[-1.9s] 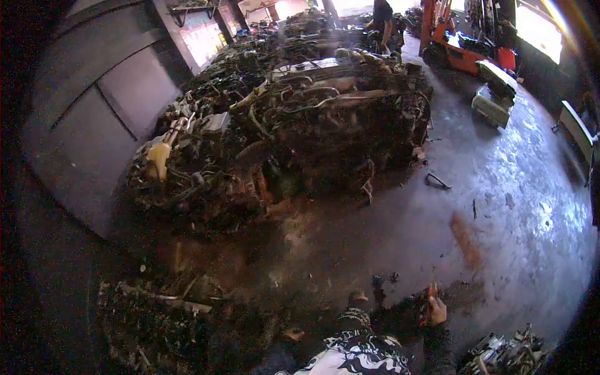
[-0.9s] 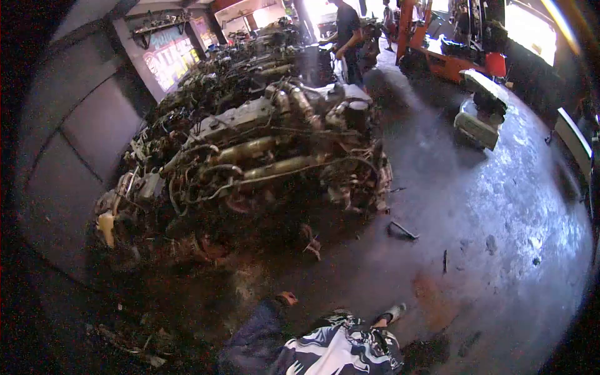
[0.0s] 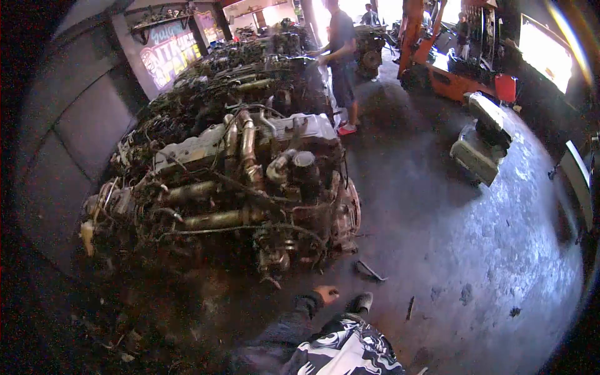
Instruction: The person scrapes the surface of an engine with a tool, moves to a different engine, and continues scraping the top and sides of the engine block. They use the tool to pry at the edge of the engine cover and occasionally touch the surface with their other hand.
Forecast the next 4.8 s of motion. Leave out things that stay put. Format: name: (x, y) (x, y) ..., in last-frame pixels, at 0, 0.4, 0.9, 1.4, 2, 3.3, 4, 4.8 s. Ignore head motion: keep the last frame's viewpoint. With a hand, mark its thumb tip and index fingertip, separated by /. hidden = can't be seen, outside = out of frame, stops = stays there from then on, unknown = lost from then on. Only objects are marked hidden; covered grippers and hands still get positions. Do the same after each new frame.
orange utility knife: (423, 370) (438, 344) (442, 328) (475, 282) (487, 247) (477, 124) (454, 115) (416, 66)
left hand: (338, 296)/(337, 292) (351, 268)/(350, 264) (330, 294)/(325, 296) (388, 238)/(383, 240) (402, 211)/(396, 215) (419, 110)/(416, 113) (400, 95)/(397, 98) (386, 78)/(385, 80)
right hand: (429, 357)/(435, 359) (433, 341)/(438, 342) (436, 330)/(442, 333) (469, 283)/(471, 287) (488, 242)/(488, 249) (476, 124)/(476, 127) (454, 114)/(457, 117) (417, 66)/(419, 68)

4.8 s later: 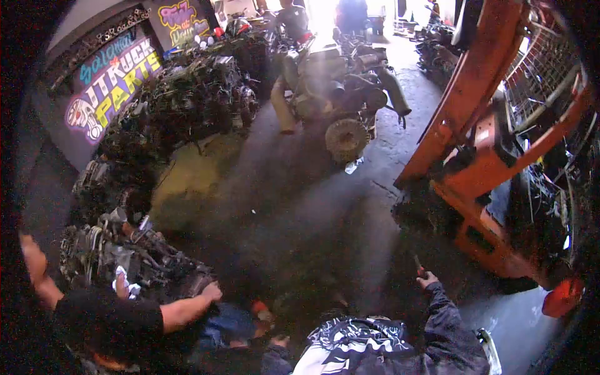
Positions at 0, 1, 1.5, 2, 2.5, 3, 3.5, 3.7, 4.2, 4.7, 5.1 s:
orange utility knife: (420, 268) (360, 180) (337, 149) (315, 120) (319, 128) (322, 133) (349, 154) (359, 168) (343, 86) (320, 80) (328, 86)
left hand: (287, 328)/(287, 328) (219, 269)/(214, 266) (215, 255)/(210, 258) (233, 173)/(232, 176) (247, 146)/(246, 149) (256, 111)/(257, 111) (256, 116)/(257, 117) (256, 105)/(257, 105) (272, 39)/(273, 36) (284, 49)/(285, 46) (286, 60)/(286, 58)
right hand: (416, 279)/(424, 275) (380, 184)/(384, 187) (338, 151)/(339, 152) (320, 119)/(316, 121) (317, 129)/(320, 133) (318, 130)/(319, 135) (345, 156)/(349, 163) (356, 167)/(358, 176) (335, 89)/(342, 93) (317, 80)/(324, 79) (325, 86)/(331, 85)

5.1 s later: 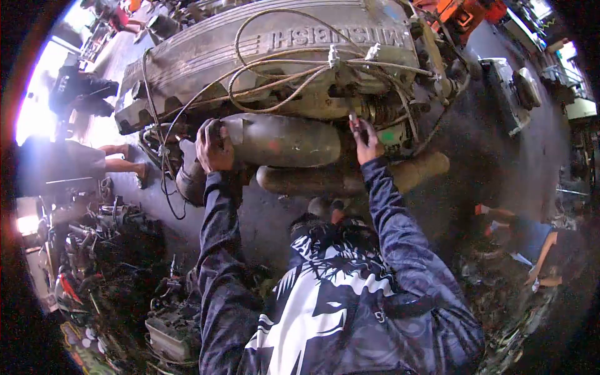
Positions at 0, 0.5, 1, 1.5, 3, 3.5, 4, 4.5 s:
orange utility knife: (355, 127) (353, 133) (351, 131) (360, 134) (148, 244) (121, 202) (140, 167) (126, 195)
left hand: (225, 128)/(217, 121) (223, 130)/(217, 121) (224, 130)/(217, 120) (223, 132)/(217, 124) (184, 302)/(181, 301) (133, 262)/(132, 261) (97, 209)/(97, 202) (82, 175)/(83, 168)
right hand: (353, 131)/(357, 120) (355, 141)/(360, 128) (360, 144)/(364, 130) (363, 141)/(363, 132) (148, 247)/(149, 242) (120, 205)/(125, 203) (139, 177)/(146, 177) (122, 192)/(131, 184)

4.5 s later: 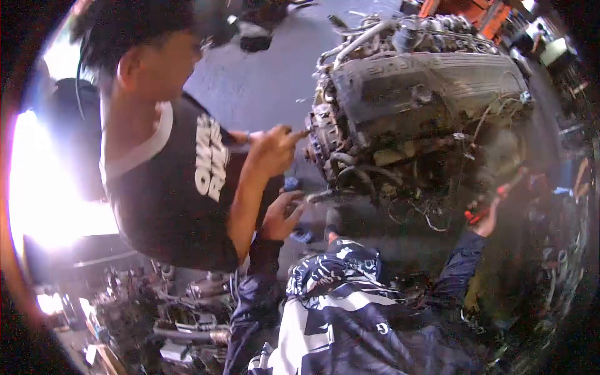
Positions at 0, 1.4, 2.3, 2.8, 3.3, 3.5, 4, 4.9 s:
orange utility knife: (490, 202) (415, 138) (404, 145) (401, 143) (405, 146) (400, 145) (403, 143) (405, 135)
left hand: (302, 208)/(301, 195) (274, 228)/(273, 227) (255, 204)/(256, 205) (262, 208)/(262, 207) (261, 211)/(261, 212) stops
right hand: (491, 198)/(482, 193) (414, 151)/(419, 131) (402, 152)/(410, 135) (400, 155)/(407, 135) (397, 154)/(406, 136) (395, 157)/(402, 138) (399, 158)/(405, 136) (397, 147)/(404, 127)

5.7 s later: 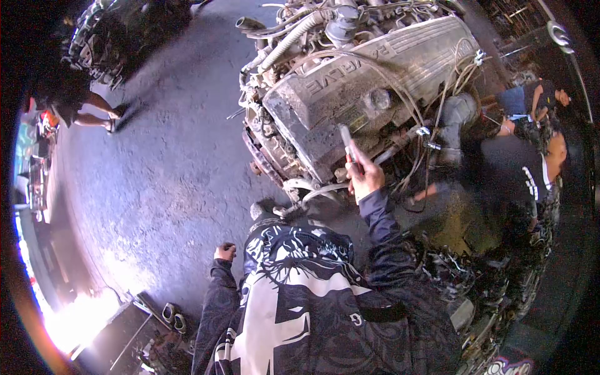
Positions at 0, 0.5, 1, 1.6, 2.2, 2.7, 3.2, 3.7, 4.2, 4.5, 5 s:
orange utility knife: (350, 154) (347, 165) (342, 156) (337, 161) (344, 153) (348, 150) (351, 147) (352, 161) (352, 153) (336, 157) (336, 153)
right hand: (347, 165)/(351, 144) (344, 165)/(347, 143) (340, 167)/(345, 145) (339, 175)/(338, 151) (345, 165)/(345, 141) (350, 160)/(350, 138) (352, 163)/(352, 141) (352, 172)/(352, 149) (351, 166)/(351, 144) (340, 171)/(338, 148) (342, 164)/(337, 142)

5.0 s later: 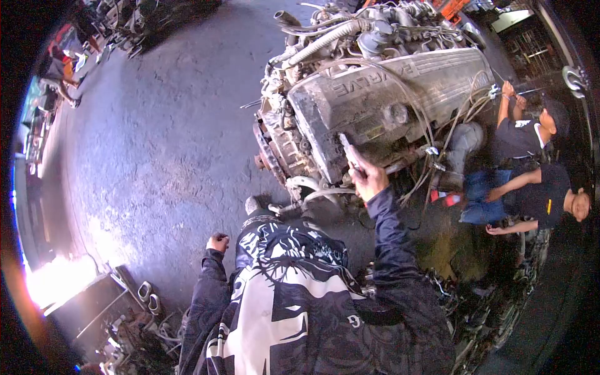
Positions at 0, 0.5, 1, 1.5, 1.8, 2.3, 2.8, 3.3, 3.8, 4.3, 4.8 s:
left hand: (227, 237)/(227, 238) (228, 239)/(228, 239) (229, 237)/(229, 237) (229, 236)/(228, 236) (229, 234)/(228, 235) (229, 235)/(229, 236) (223, 223)/(221, 221) (225, 215)/(225, 216) (227, 229)/(226, 228) stops

